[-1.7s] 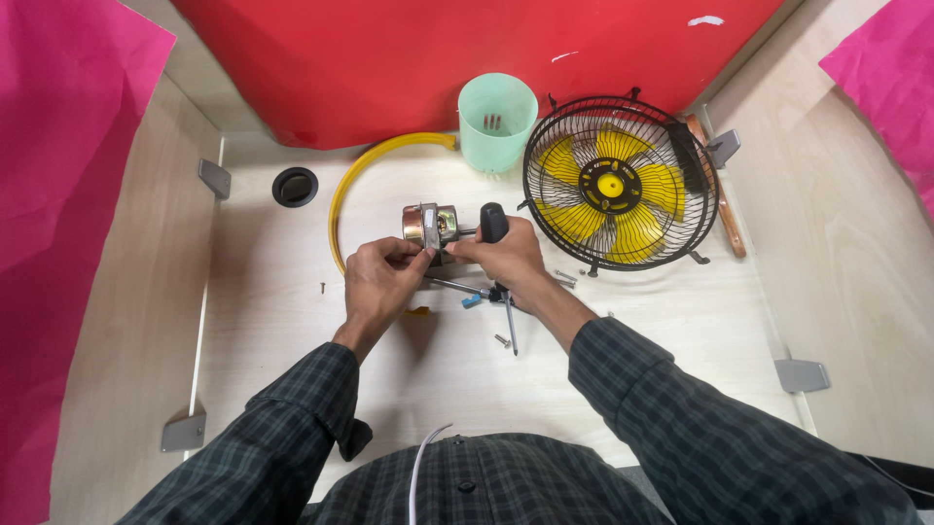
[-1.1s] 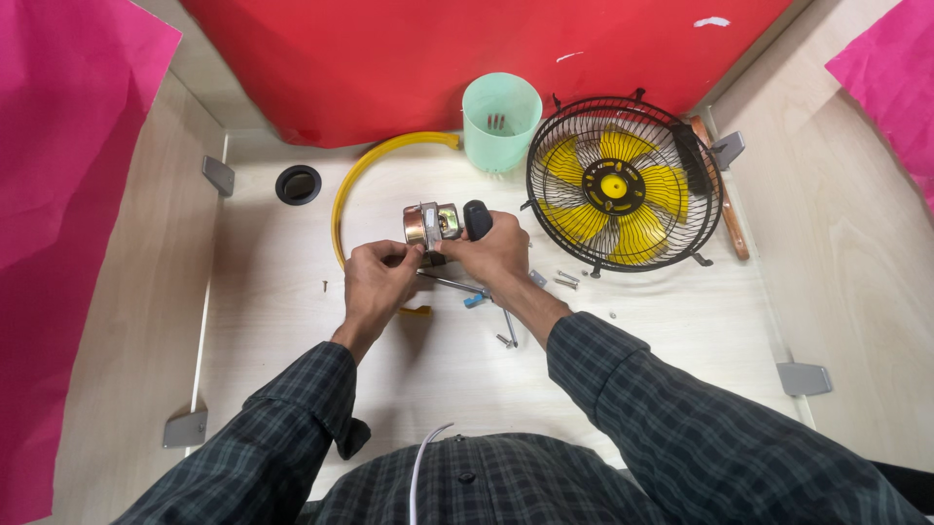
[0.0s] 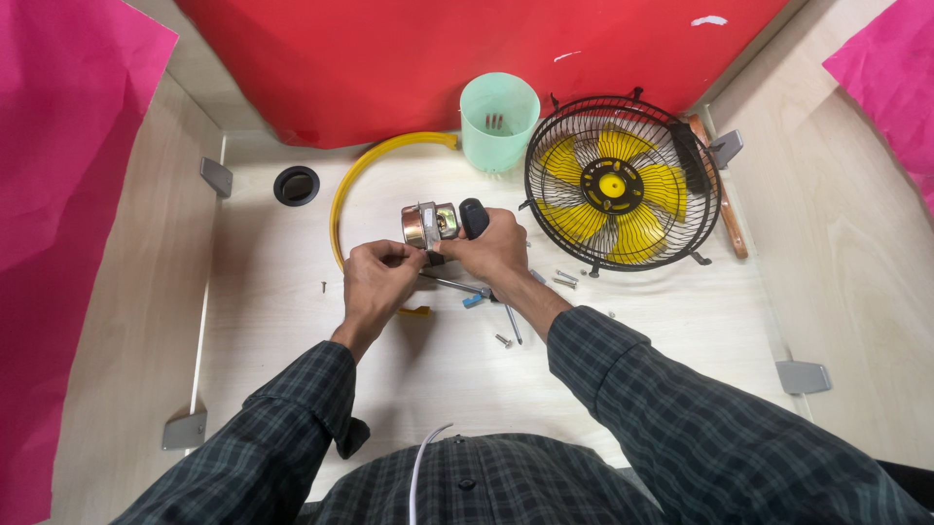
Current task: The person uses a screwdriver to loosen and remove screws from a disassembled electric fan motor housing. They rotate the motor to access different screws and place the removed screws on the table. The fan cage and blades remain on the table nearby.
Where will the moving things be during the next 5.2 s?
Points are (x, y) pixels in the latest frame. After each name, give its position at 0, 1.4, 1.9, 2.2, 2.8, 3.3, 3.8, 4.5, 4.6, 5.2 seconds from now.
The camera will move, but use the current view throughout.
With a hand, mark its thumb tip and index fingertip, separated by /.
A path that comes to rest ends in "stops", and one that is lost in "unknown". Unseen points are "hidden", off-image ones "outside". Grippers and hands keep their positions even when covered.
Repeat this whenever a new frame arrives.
black-handled screwdriver with yellow label: (489, 258) (533, 222) stops
right hand: (438, 250)/(460, 246) (566, 192)/(563, 199) (567, 196)/(564, 206) (571, 197)/(569, 204) (539, 193)/(562, 203) (538, 201)/(584, 195) (535, 203)/(573, 196) (531, 196)/(578, 192) (531, 197)/(586, 198) (538, 197)/(588, 189)

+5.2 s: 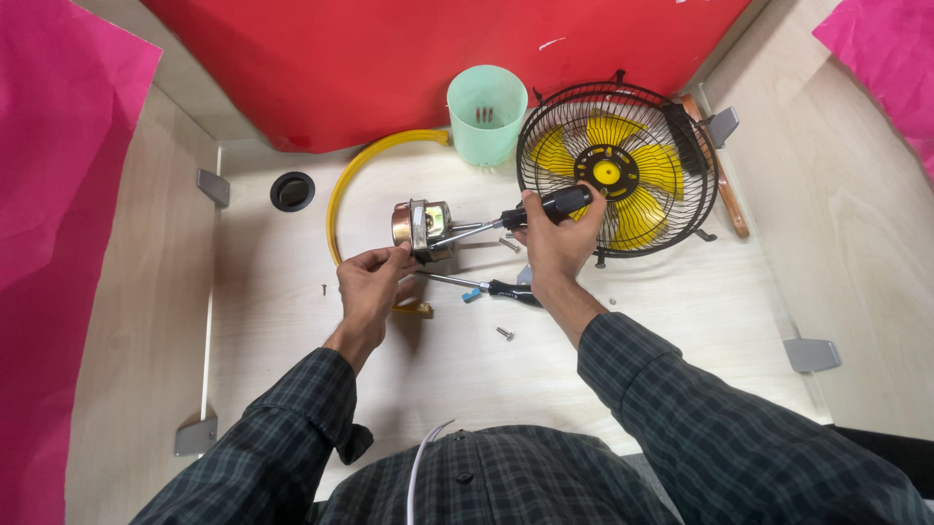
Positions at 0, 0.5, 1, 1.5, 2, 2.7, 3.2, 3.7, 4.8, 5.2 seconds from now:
right hand: (527, 194)/(577, 184) (518, 193)/(576, 186) (526, 198)/(575, 183) (524, 186)/(569, 182) (527, 181)/(565, 175) (531, 188)/(572, 181) (533, 179)/(571, 170) (536, 184)/(570, 166) (524, 179)/(565, 177) (542, 190)/(576, 173)

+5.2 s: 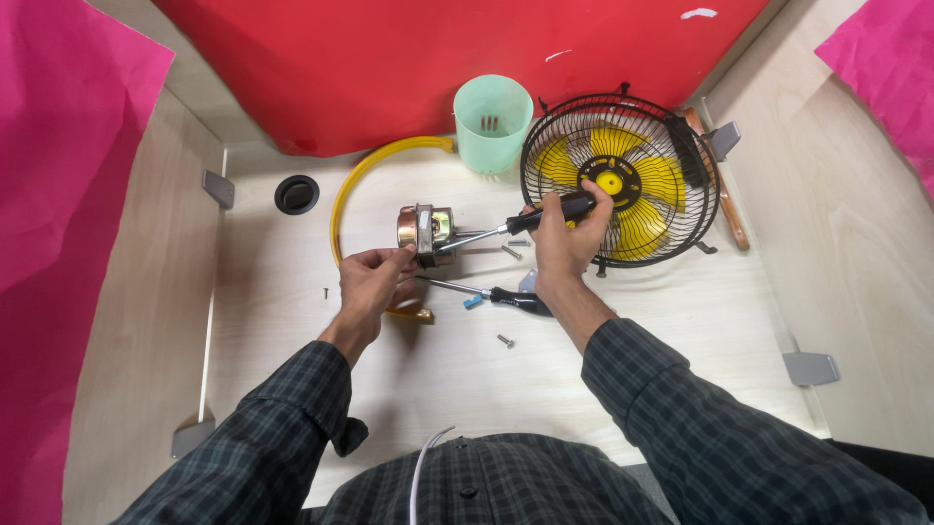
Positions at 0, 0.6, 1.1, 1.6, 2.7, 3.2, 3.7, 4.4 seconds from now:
black-handled screwdriver with yellow label: (525, 222) (523, 218) (517, 221) (523, 228) (469, 273) (473, 271) stops
right hand: (547, 195)/(581, 180) (553, 194)/(580, 184) (540, 193)/(574, 181) (550, 198)/(578, 190) (429, 251)/(444, 240) (429, 245)/(449, 235) stops

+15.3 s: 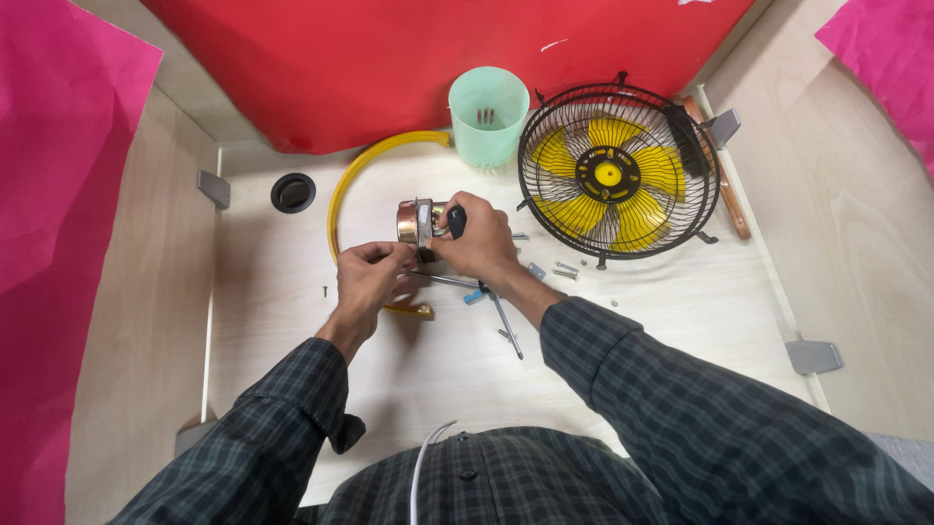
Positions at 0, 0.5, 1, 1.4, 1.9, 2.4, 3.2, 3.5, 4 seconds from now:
black-handled screwdriver with yellow label: (476, 261) (505, 204) (530, 220) (527, 221) (526, 222) (523, 220) (523, 235) (519, 240) (514, 236)
right hand: (427, 242)/(446, 227) (535, 163)/(563, 144) (566, 191)/(591, 183) (564, 193)/(589, 190) (566, 198)/(586, 193) (569, 195)/(582, 191) (573, 210)/(573, 212) (564, 209)/(569, 216) (550, 212)/(565, 214)

